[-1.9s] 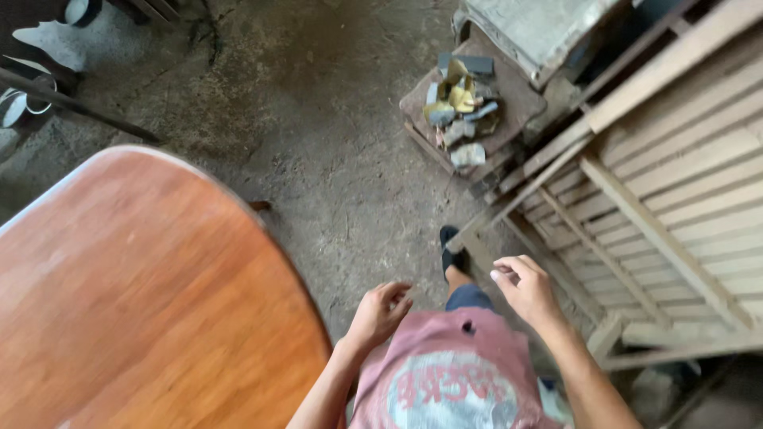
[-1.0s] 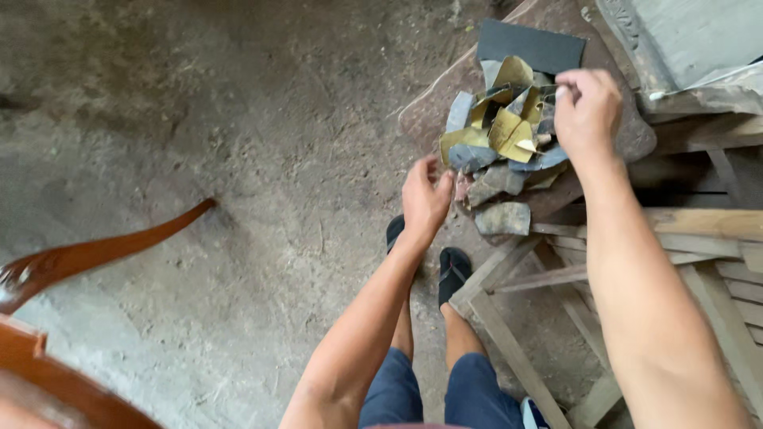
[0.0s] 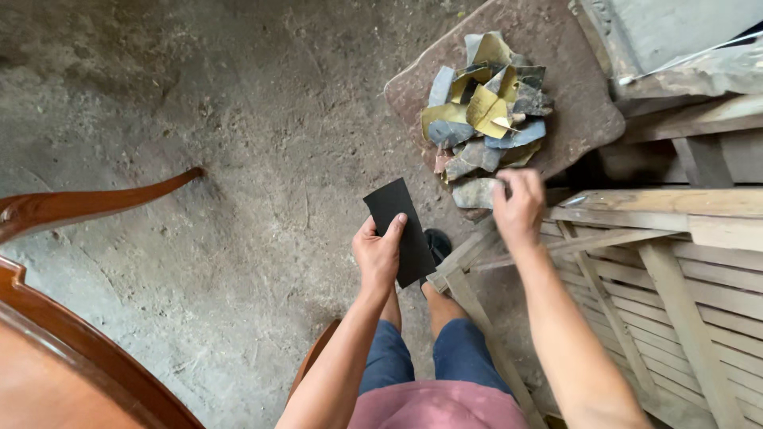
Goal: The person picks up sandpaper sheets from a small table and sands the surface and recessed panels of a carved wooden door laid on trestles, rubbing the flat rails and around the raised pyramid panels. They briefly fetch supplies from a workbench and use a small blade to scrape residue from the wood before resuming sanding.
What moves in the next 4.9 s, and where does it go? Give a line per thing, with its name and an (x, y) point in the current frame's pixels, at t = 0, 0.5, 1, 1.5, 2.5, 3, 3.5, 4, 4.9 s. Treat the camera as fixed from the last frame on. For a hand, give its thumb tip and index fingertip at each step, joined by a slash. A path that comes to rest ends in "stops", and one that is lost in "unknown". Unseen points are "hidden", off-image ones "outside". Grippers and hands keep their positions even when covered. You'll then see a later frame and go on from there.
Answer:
black sandpaper sheet with yellow backing: (401, 231) (404, 244) (392, 271) (356, 346) outside outside outside outside outside
worn curled sandpaper piece with yellow backing: hidden hidden (471, 142) (365, 328) outside outside outside outside outside
left hand: (405, 215)/(405, 213) (403, 233)/(406, 231) (386, 262)/(383, 251) (359, 363)/(353, 348) outside outside outside outside outside
right hand: (487, 174)/(496, 165) (482, 128)/(475, 116) (478, 141)/(473, 140) (394, 345)/(402, 328) outside outside outside outside outside

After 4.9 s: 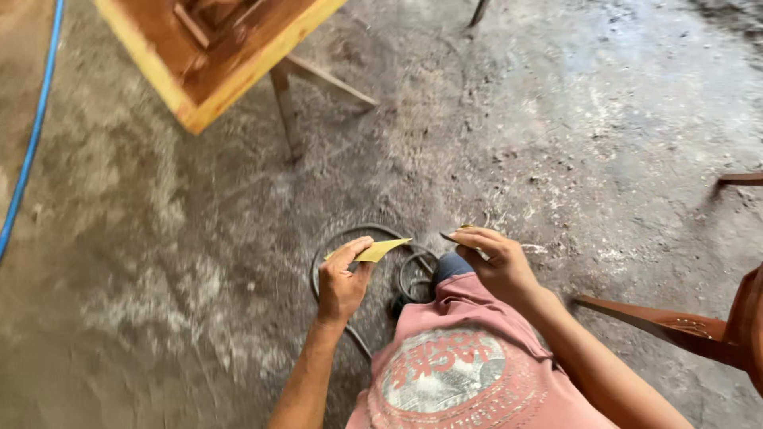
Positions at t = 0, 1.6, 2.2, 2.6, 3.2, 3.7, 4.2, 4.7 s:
black sandpaper sheet with yellow backing: (377, 250) (219, 42) (219, 41) (216, 36) (214, 34) (222, 43) stops
worn curled sandpaper piece with yellow backing: (457, 236) (257, 57) (283, 53) (263, 82) outside outside outside outside
left hand: (371, 257)/(367, 242) (226, 52)/(218, 28) (235, 51)/(221, 28) (236, 43)/(215, 22) (233, 41)/(211, 21) (241, 55)/(220, 27) (240, 58)/(221, 33) (241, 59)/(222, 33)
right hand: (463, 249)/(456, 236) (279, 70)/(283, 52) (309, 67)/(299, 40) (298, 75)/(282, 59) (357, 27)/(341, 8) outside stops

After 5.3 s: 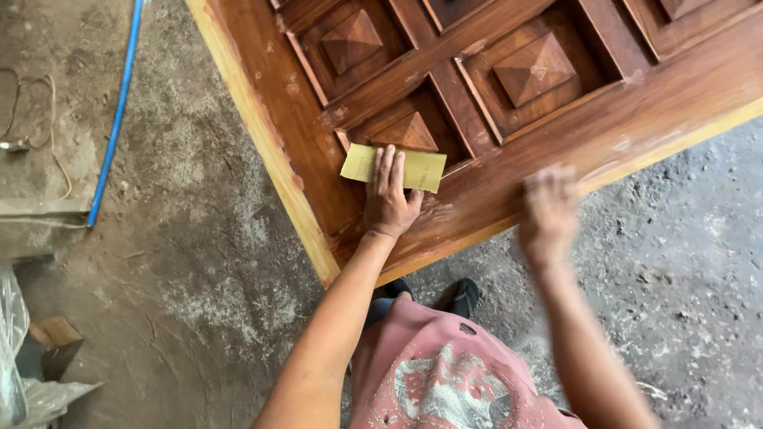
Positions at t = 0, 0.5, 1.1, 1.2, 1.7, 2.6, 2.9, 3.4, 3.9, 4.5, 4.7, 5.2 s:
black sandpaper sheet with yellow backing: (393, 167) (399, 159) (325, 216) (314, 229) (435, 261) (482, 237) (475, 231) (456, 217) (461, 213) (466, 217) (459, 222) (450, 231)
worn curled sandpaper piece with yellow backing: hidden hidden (563, 277) (569, 251) (511, 156) stops
left hand: (417, 185)/(399, 151) (426, 176)/(405, 138) (329, 231)/(339, 220) (313, 241)/(329, 232) (437, 279)/(425, 264) (498, 262)/(490, 256) (482, 259)/(470, 252) (472, 257)/(473, 245) (479, 253)/(482, 267) (477, 255)/(480, 258) (470, 258)/(473, 261) (465, 274)/(466, 270)
right hand: (536, 205)/(530, 182) (548, 194)/(545, 169) (559, 286)/(562, 278) (563, 271)/(568, 263) (467, 305)/(456, 208) (509, 248)/(502, 206) (496, 237)/(490, 218) (478, 223)/(480, 215) (480, 222)/(486, 211) (482, 227)/(489, 218) (477, 236)/(479, 222) (475, 254)/(470, 250)

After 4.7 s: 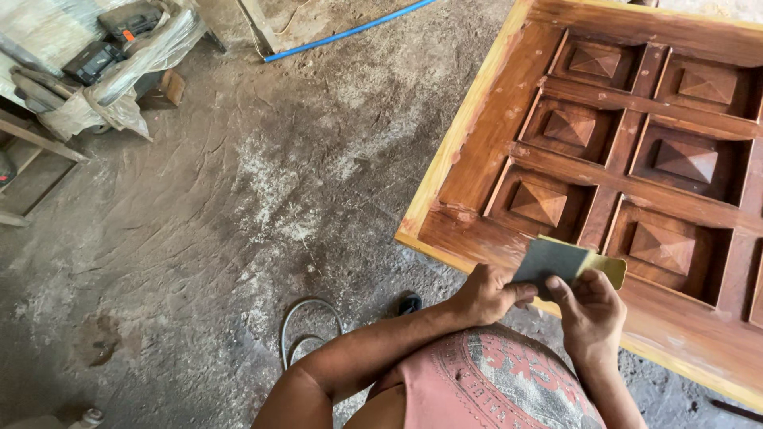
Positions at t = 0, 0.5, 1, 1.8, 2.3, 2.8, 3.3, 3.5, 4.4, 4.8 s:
black sandpaper sheet with yellow backing: (550, 266) (540, 265) (555, 280) (645, 342) (638, 358) (629, 358) (629, 360) (618, 348) (614, 345) (650, 334)
left hand: (534, 290)/(529, 297) (529, 290)/(526, 292) (552, 302)/(548, 295) (607, 340)/(583, 332) (599, 356)/(590, 345) (646, 402)/(670, 320) (650, 365)/(701, 317) (634, 352)/(681, 315) (626, 351)/(639, 320) (638, 355)/(677, 334)
right hand: (552, 283)/(560, 278) (535, 294)/(531, 291) (543, 306)/(539, 301) (623, 359)/(632, 346) (630, 356)/(689, 349) (640, 359)/(652, 357) (627, 382)/(631, 381) (614, 373)/(611, 371) (612, 361)/(612, 360) outside

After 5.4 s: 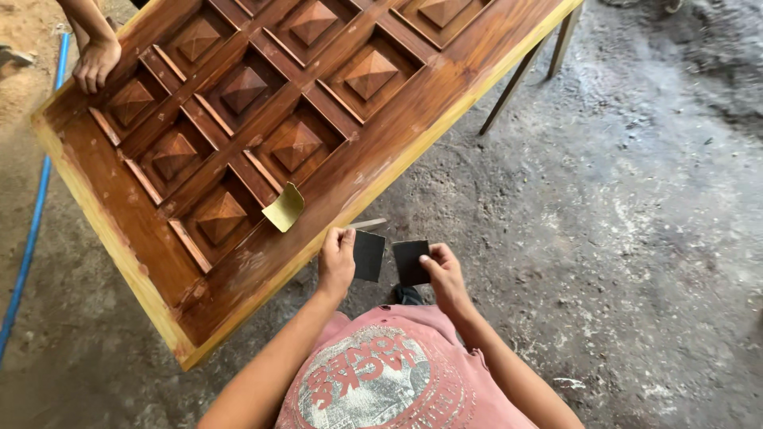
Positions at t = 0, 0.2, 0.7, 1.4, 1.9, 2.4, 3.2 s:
black sandpaper sheet with yellow backing: (367, 255) (368, 273) (308, 372) (289, 361) (212, 324) (208, 360) (179, 397)
worn curled sandpaper piece with yellow backing: (284, 207) (284, 207) (284, 207) (284, 207) (280, 194) (294, 184) (298, 178)
black sandpaper half sheet: (411, 262) (389, 270) hidden hidden hidden hidden hidden
left hand: (353, 228)/(352, 237) (347, 251)/(349, 259) (284, 381)/(300, 362) (264, 375)/(289, 351) (235, 292)/(205, 289) (235, 324)/(214, 321) (216, 349)/(208, 346)
right hand: (420, 254)/(420, 250) (392, 265)/(387, 257) (319, 366)/(315, 357) (293, 339)/(285, 318) (298, 198)/(285, 180) (314, 190)/(303, 172) (321, 179)/(308, 165)

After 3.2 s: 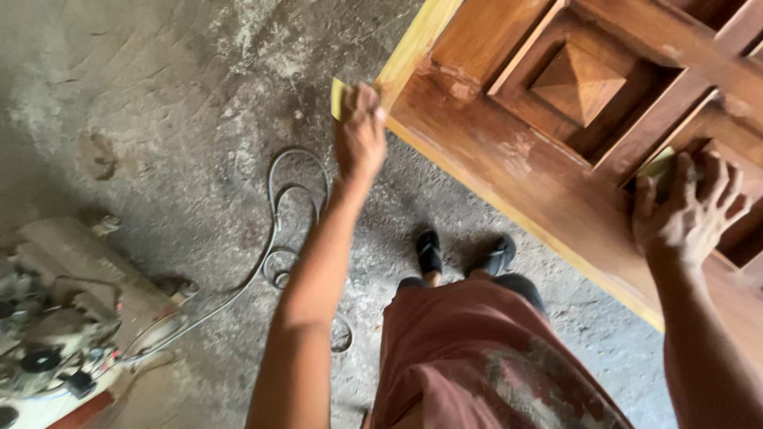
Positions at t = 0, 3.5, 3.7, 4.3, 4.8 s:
black sandpaper sheet with yellow backing: (343, 101) (421, 94) (512, 159) (450, 113) (422, 110)
left hand: (402, 124)/(402, 109) (480, 130)/(484, 120) (518, 161)/(514, 139) (498, 139)/(509, 118) (483, 128)/(470, 100)
right hand: (653, 196)/(682, 174) (638, 190)/(675, 173) stops

